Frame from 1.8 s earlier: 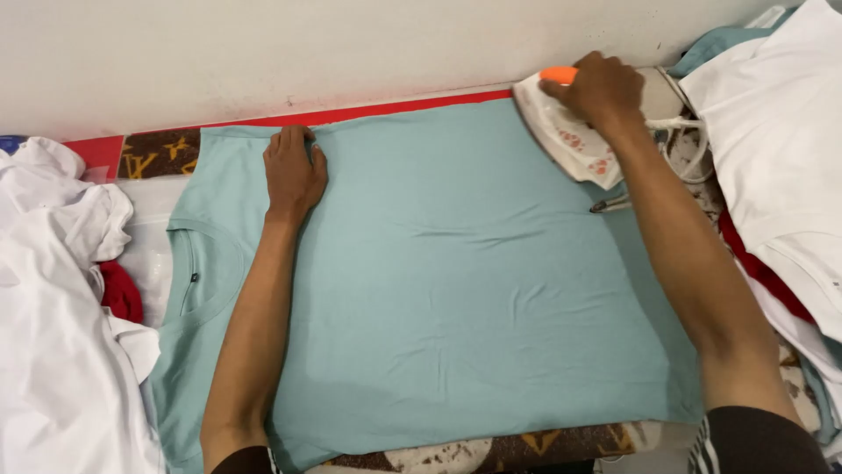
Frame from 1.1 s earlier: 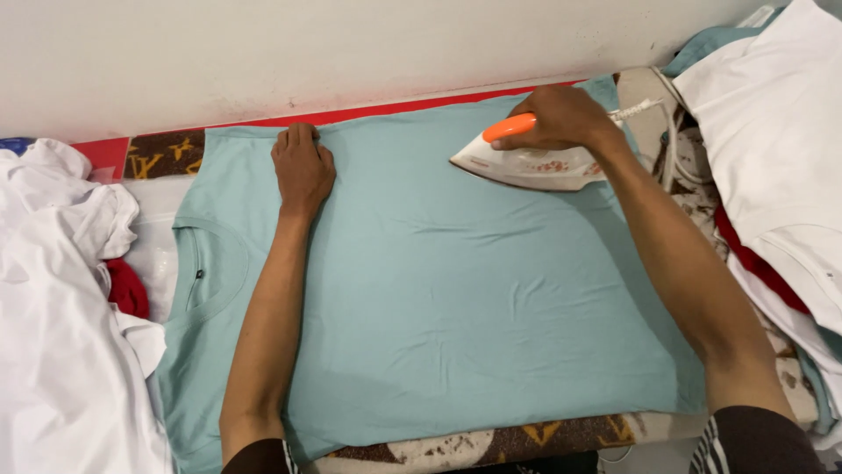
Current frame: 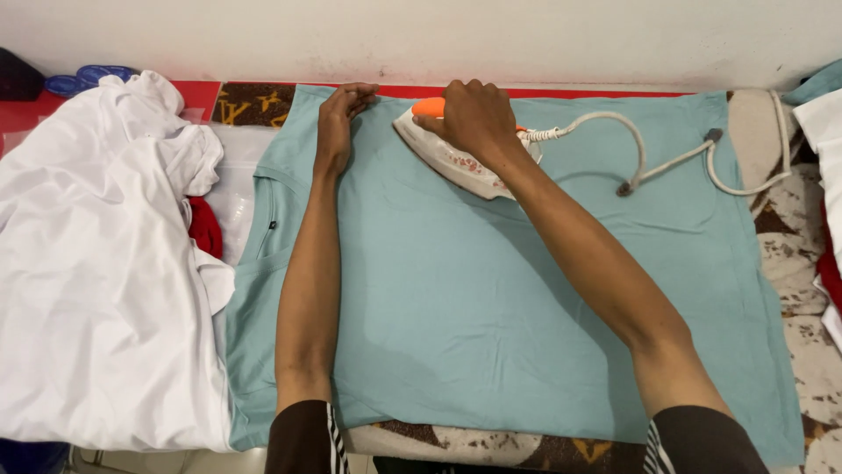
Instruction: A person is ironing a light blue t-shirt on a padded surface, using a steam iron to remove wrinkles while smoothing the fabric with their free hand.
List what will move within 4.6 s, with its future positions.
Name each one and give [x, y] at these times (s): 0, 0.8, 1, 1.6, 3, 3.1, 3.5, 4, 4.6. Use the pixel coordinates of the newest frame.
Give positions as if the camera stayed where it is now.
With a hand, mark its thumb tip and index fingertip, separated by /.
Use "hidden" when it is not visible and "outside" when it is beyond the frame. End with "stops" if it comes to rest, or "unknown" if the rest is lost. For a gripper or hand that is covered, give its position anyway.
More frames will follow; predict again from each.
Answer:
white iron with orange handle: [458, 150] [592, 228] [662, 184] [692, 219] [712, 165] [712, 184] [736, 323] [745, 232] [725, 182]
left hand: [351, 95]/[374, 89] [372, 98]/[388, 96] [375, 101]/[390, 100] [385, 105]/[395, 101] outside/[790, 449] outside/[792, 450] [755, 458]/[798, 446] outside/[754, 446] outside/[763, 418]
right hand: [414, 118]/[462, 118] [577, 240]/[582, 220] [624, 160]/[687, 168] [674, 228]/[676, 215] [669, 151]/[743, 137] [671, 174]/[746, 150] [722, 353]/[782, 331] [702, 208]/[781, 212] [686, 176]/[760, 154]

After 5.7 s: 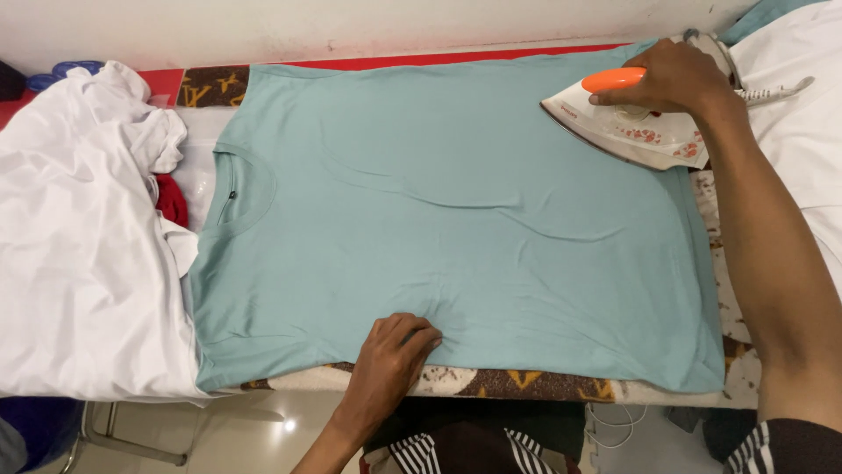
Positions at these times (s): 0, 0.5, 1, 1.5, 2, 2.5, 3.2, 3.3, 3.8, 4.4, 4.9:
white iron with orange handle: [625, 120] [628, 121] [628, 121] [627, 121] [627, 120] [627, 118] [630, 120] [629, 119] [606, 229] [609, 250] [588, 258]
left hand: [436, 341]/[437, 334] [412, 348]/[425, 348] [423, 351]/[425, 353] [393, 362]/[420, 368] [513, 384]/[512, 331] [543, 393]/[560, 372] [653, 396]/[686, 372] [655, 402]/[687, 372] [652, 395]/[686, 368] [620, 417]/[641, 387] [560, 403]/[572, 383]
right hand: [597, 101]/[658, 90] [602, 100]/[653, 99] [601, 102]/[651, 100] [598, 102]/[657, 92] [596, 102]/[657, 93] [595, 101]/[659, 87] [594, 103]/[658, 89] [595, 105]/[658, 91] [574, 231]/[607, 229] [578, 259]/[598, 241] [568, 280]/[579, 257]

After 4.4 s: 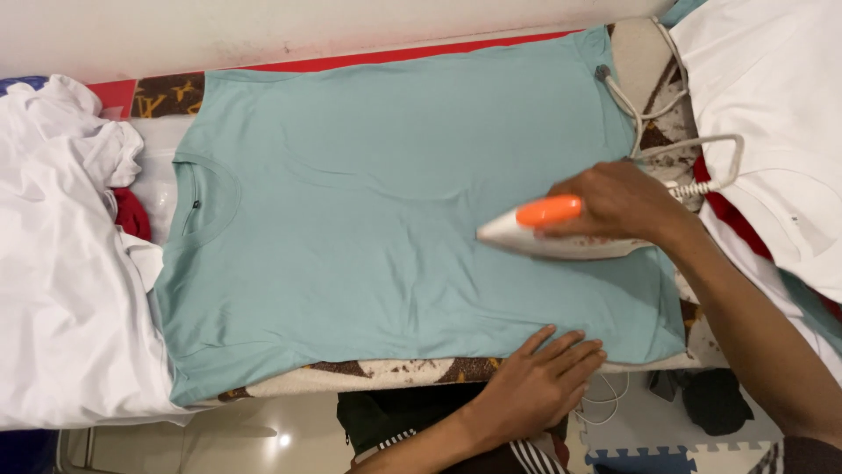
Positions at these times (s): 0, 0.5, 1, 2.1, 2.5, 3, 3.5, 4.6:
white iron with orange handle: [566, 228] [546, 237] [515, 195] [359, 158] [320, 148] [282, 117] [265, 108] [278, 133]
light blue t-shirt: [418, 208] [418, 208] [418, 208] [396, 216] [396, 212] [399, 203] [392, 203] [404, 209]
left hand: [587, 385]/[604, 355] [527, 376]/[538, 357] [330, 164]/[322, 138] [224, 130]/[208, 114] [203, 138]/[195, 113] [191, 131]/[184, 129] [188, 142]/[176, 128] [187, 141]/[179, 128]
right hand: [537, 238]/[556, 221] [529, 259]/[539, 238] [485, 179]/[513, 171] [322, 159]/[343, 139] [289, 154]/[302, 135] [239, 118]/[276, 96] [207, 94]/[243, 72] [245, 144]/[269, 98]

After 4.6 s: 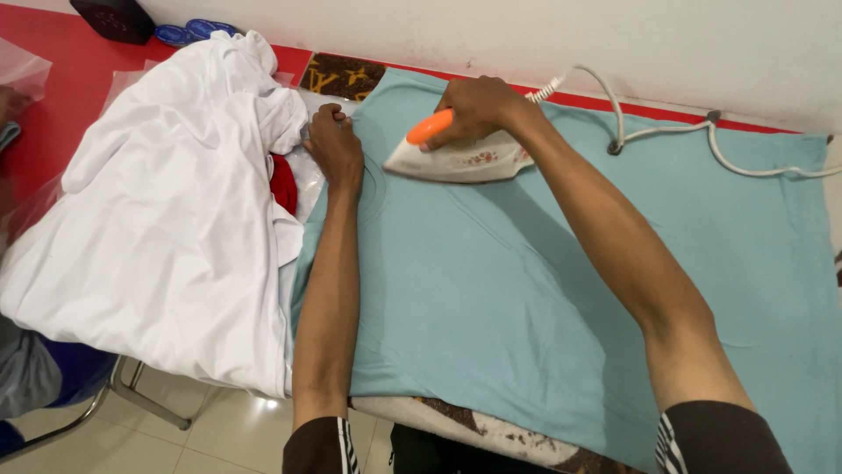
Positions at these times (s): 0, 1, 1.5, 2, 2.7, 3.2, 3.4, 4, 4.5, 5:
white iron with orange handle: [458, 151] [558, 159] [642, 185] [615, 170] [644, 145] [797, 200] [768, 244] [688, 224] [613, 192] [519, 158]
left hand: [343, 124]/[341, 110] [424, 133]/[418, 110] [427, 130]/[419, 111] [422, 136]/[416, 108] [445, 137]/[422, 109] [446, 139]/[422, 109] [445, 138]/[422, 110] [447, 138]/[424, 112] [362, 135]/[336, 112] [337, 142]/[330, 143]
right hand: [420, 152]/[465, 116] [520, 142]/[576, 131] [613, 162]/[643, 162] [581, 157]/[610, 160] [621, 98]/[660, 108] [776, 154]/[837, 186] [751, 248]/[745, 230] [663, 207]/[674, 200] [583, 172]/[603, 168] [487, 146]/[504, 130]

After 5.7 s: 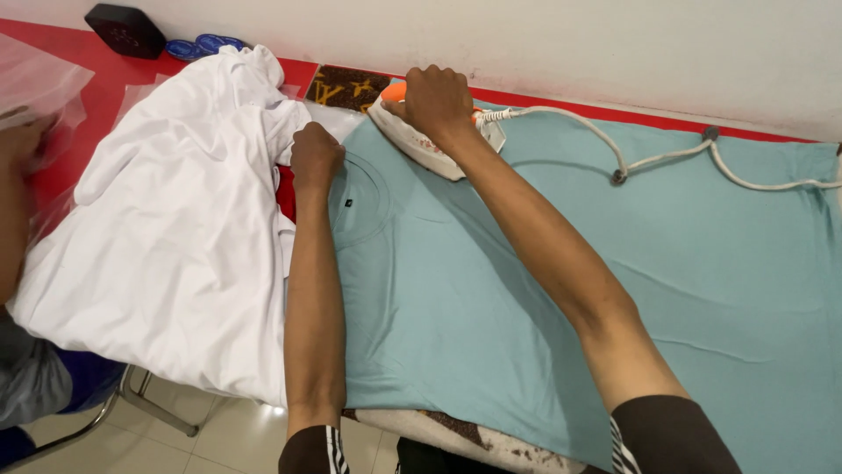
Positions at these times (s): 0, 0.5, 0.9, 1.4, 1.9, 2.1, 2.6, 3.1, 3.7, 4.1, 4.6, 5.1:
white iron with orange handle: [426, 134] [448, 132] [509, 146] [699, 175] [761, 225] [718, 256] [588, 165] [732, 179] [832, 221] outside outside [788, 207]
left hand: [331, 153]/[335, 153] [329, 159]/[329, 155] [417, 149]/[424, 136] [439, 149]/[418, 122] stops
right hand: [382, 102]/[421, 101] [409, 106]/[445, 97] [477, 110]/[521, 114] [675, 127]/[715, 134] [726, 208]/[783, 216] [694, 259]/[698, 236] [556, 131]/[602, 139] [712, 130]/[757, 152] [799, 204]/outside [820, 167]/outside [816, 200]/outside [768, 156]/[828, 180]

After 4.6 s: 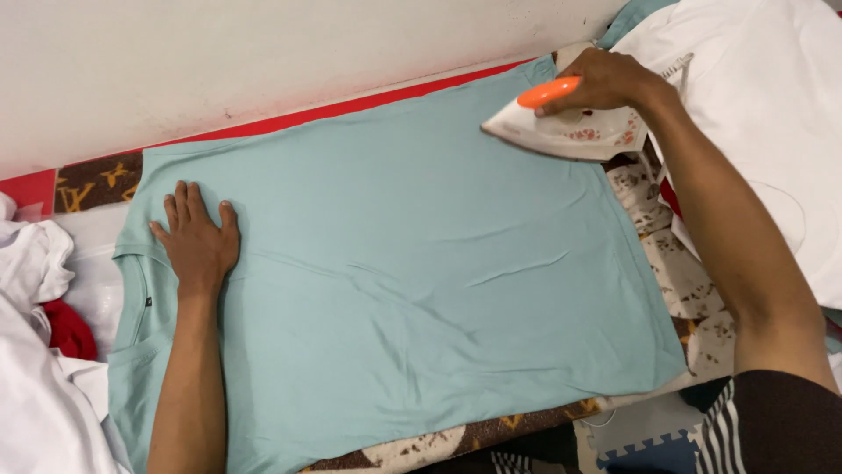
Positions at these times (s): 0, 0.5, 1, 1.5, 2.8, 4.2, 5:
white iron with orange handle: [566, 125] [528, 126] [551, 123] [555, 178] [569, 262] [528, 181] [424, 149]
right hand: [535, 115]/[584, 103] [495, 90]/[540, 94] [522, 89]/[566, 93] [538, 183]/[547, 170] [563, 281]/[555, 251] [493, 163]/[522, 147] [381, 123]/[425, 121]

